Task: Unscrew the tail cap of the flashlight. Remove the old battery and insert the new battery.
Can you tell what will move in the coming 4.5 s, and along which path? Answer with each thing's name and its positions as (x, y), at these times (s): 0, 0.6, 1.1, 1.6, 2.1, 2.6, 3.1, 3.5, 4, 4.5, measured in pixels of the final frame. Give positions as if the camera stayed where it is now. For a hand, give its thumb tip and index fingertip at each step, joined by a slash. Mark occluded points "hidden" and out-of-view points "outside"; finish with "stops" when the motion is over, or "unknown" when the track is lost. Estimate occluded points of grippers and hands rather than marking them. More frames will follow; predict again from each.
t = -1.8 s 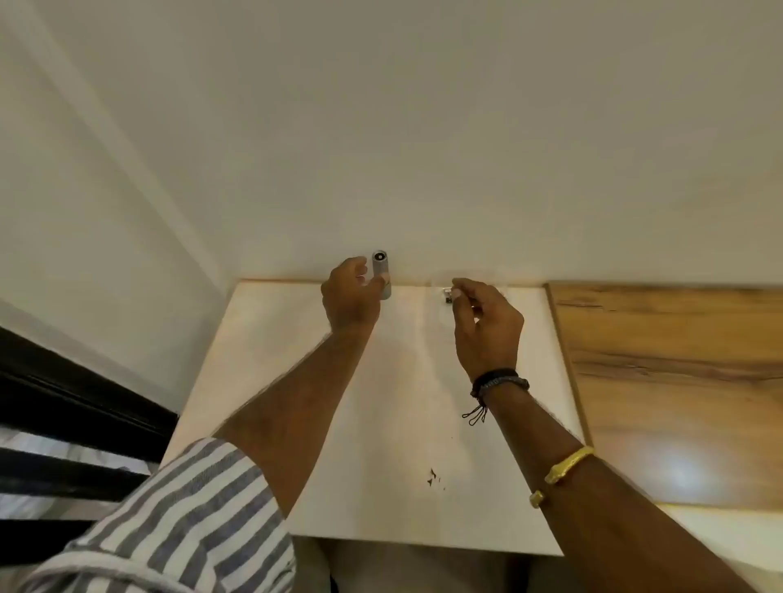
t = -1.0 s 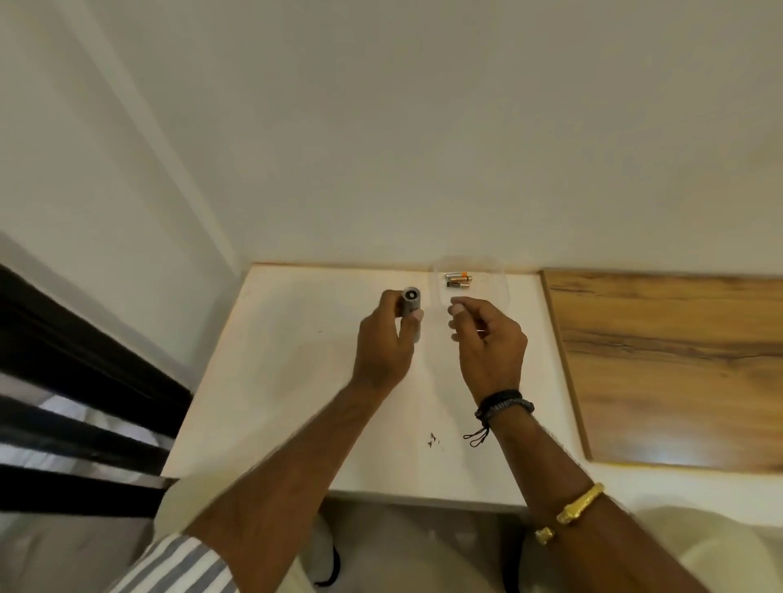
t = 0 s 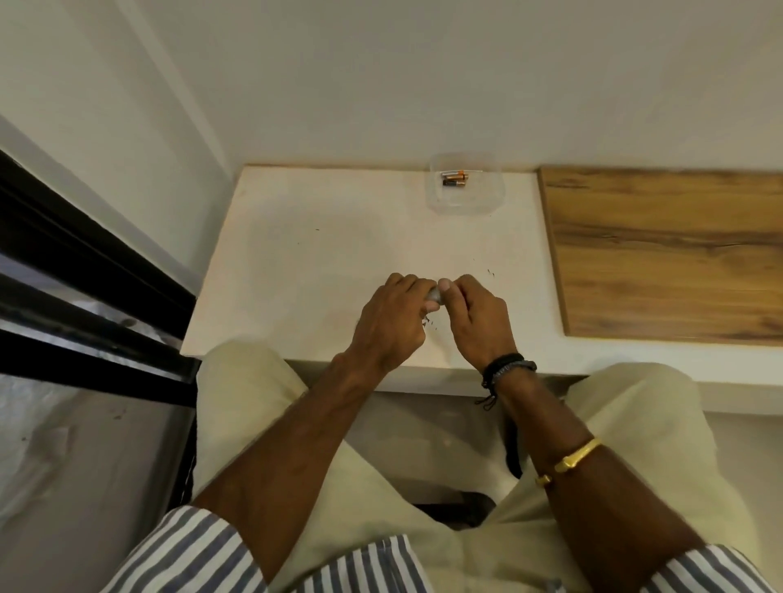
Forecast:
gray flashlight body: (428, 296) (429, 301) (432, 304) (433, 305) (432, 306) (433, 305) (433, 307) (427, 299) (430, 295) (443, 310)
flashlight tail cap: (442, 293) (449, 300) (450, 302) (450, 302) (451, 304) (451, 301) (451, 305) (474, 290) (502, 297) (504, 297)
left hand: (421, 306)/(429, 289) (421, 307)/(428, 290) (424, 311)/(431, 292) (424, 314)/(431, 292) (427, 315)/(433, 295) (427, 313)/(432, 294) (427, 316)/(433, 296) (421, 303)/(425, 288) (426, 301)/(427, 283) (426, 302)/(446, 293)
right hand: (447, 280)/(446, 302) (447, 305)/(441, 288) (454, 316)/(444, 287) (447, 311)/(445, 282) (443, 302)/(449, 279) (449, 292)/(450, 289) (450, 300)/(451, 289) (471, 298)/(471, 277) (500, 297)/(505, 298) (461, 297)/(443, 301)

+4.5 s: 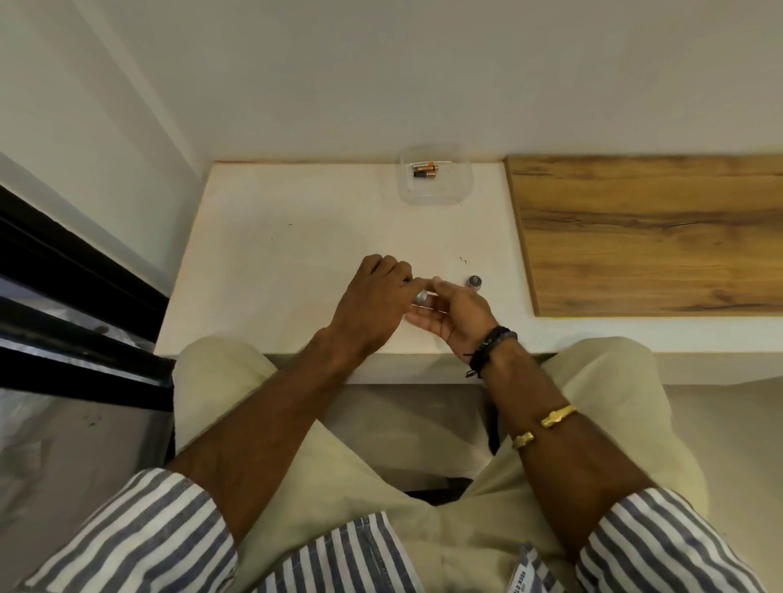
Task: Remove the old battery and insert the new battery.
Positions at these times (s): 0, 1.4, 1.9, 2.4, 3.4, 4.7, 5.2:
gray flashlight body: (416, 296) (376, 264) stops
black battery holder: hidden (436, 272) (415, 285) (411, 299) (412, 291) (423, 296) (416, 299)
left hand: (398, 289)/(418, 280) (380, 270)/(366, 240) (405, 281)/(404, 258) (404, 296)/(408, 279) (410, 291)/(411, 273) (419, 299)/(426, 277) (409, 290)/(415, 289)
right hand: (433, 283)/(416, 287) (444, 278)/(441, 273) (424, 291)/(417, 280) (421, 300)/(414, 296) (429, 298)/(426, 294) (488, 288)/(493, 276) (422, 301)/(416, 278)

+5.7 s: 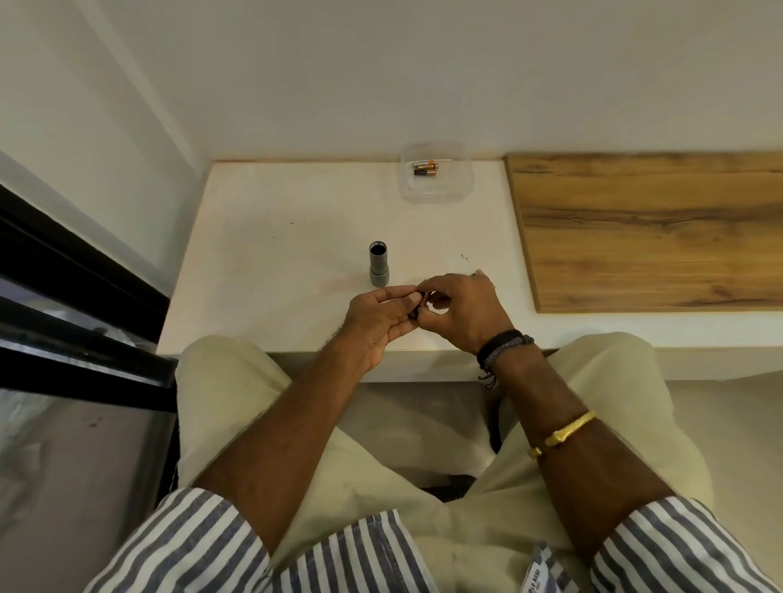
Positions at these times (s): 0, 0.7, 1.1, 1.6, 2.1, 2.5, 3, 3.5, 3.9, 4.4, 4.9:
copper-colored battery: (423, 293) (423, 291) (467, 267) (493, 278) stops
copper-colored battery: hidden hidden hidden (422, 295) (426, 295) (429, 301) (432, 307) (440, 288) (448, 279) (503, 269) (497, 278)
left hand: (417, 299)/(416, 293) (411, 293)/(412, 286) (411, 295)/(415, 282) (417, 292)/(428, 280) (417, 291)/(425, 277) (419, 295)/(426, 278) (420, 305)/(427, 284) (426, 297)/(428, 279) (415, 291)/(416, 279) stops
right hand: (417, 304)/(416, 293) (417, 295)/(420, 281) (473, 282)/(474, 274) (495, 280)/(498, 277) (455, 277)/(452, 271) (432, 288)/(423, 283) (433, 301)/(424, 287) (443, 293)/(434, 281) (448, 275)/(449, 273) (509, 276)/(510, 269) (503, 281)/(504, 277)

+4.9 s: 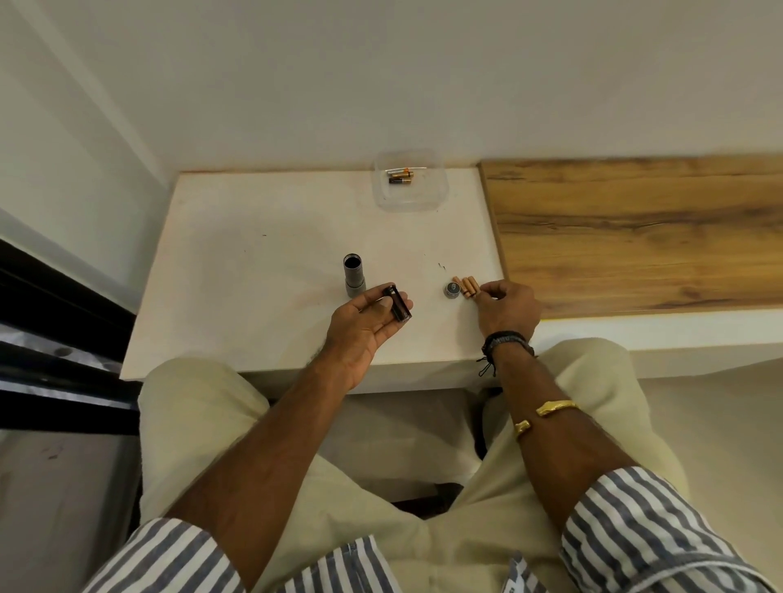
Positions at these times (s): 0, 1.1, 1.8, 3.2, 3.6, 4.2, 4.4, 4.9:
black battery holder: (398, 303) (320, 228) (325, 230) (369, 285) (367, 284) (324, 248) (309, 244) (317, 252)
black battery: (399, 181) (399, 181) (397, 182) (373, 283) (369, 284) (328, 248) (312, 244) (320, 254)
left hand: (389, 305)/(392, 294) (309, 226)/(319, 218) (311, 228)/(321, 219) (359, 282)/(361, 263) (359, 278)/(361, 259) (309, 240)/(322, 230) (294, 238)/(307, 229) (304, 246)/(319, 239)
right hand: (481, 289)/(481, 285) (411, 176)/(394, 172) (395, 190)/(391, 177) (380, 277)/(382, 264) (378, 279)/(373, 260) (395, 220)/(393, 213) (401, 185)/(397, 180) (408, 177)/(392, 174)

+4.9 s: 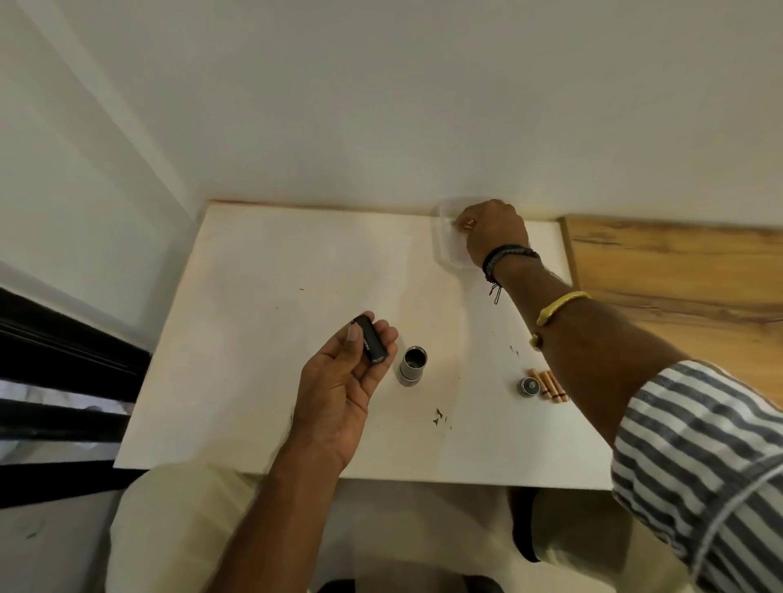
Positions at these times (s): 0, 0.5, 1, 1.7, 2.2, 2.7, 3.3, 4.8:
black battery holder: (371, 339) (372, 341) (409, 386) (433, 405) (448, 424) (435, 414) (361, 355) (433, 403)
silver and orange battery: (467, 226) (482, 234) (473, 383) (472, 430) (462, 435) (440, 414) hidden hidden
silver and orange battery: (464, 224) (464, 224) (464, 224) (464, 224) (464, 224) (464, 224) (464, 224) (492, 393)
left hand: (356, 333)/(374, 319) (357, 335)/(374, 320) (400, 380)/(419, 360) (426, 401)/(433, 378) (445, 417)/(451, 396) (430, 402)/(441, 384) (357, 344)/(368, 334) (426, 408)/(446, 380)
right hand: (479, 231)/(457, 224) (473, 233)/(463, 222) (476, 383)/(475, 360) (471, 422)/(474, 414) (466, 416)/(478, 396) (453, 415)/(446, 387) (478, 247)/(473, 241) (512, 413)/(509, 393)

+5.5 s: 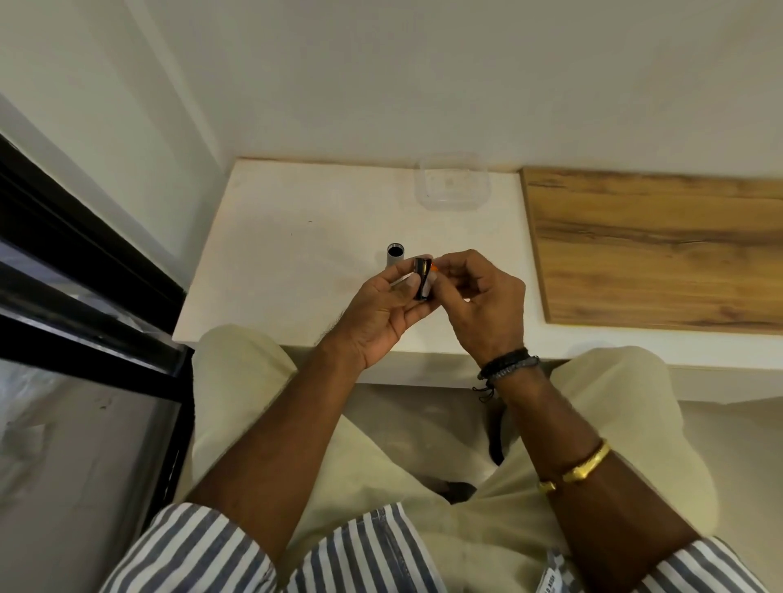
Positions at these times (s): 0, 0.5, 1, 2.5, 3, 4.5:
gray flashlight body: (395, 257) (395, 257) (395, 257) (395, 257) (407, 270) (424, 285)
black battery holder: (421, 279) (421, 275) (421, 276) (445, 285) (456, 271) (437, 281)
silver and orange battery: (429, 280) (426, 273) (423, 269) (443, 281) (459, 273) hidden
left hand: (419, 280)/(429, 265) (415, 275)/(425, 258) (416, 275)/(425, 260) (399, 263)/(376, 248) (414, 277)/(406, 270) (421, 295)/(416, 272)
right hand: (438, 272)/(438, 262) (441, 268)/(442, 255) (428, 284)/(430, 281) (446, 288)/(452, 273) (459, 274)/(465, 261) (449, 282)/(447, 278)

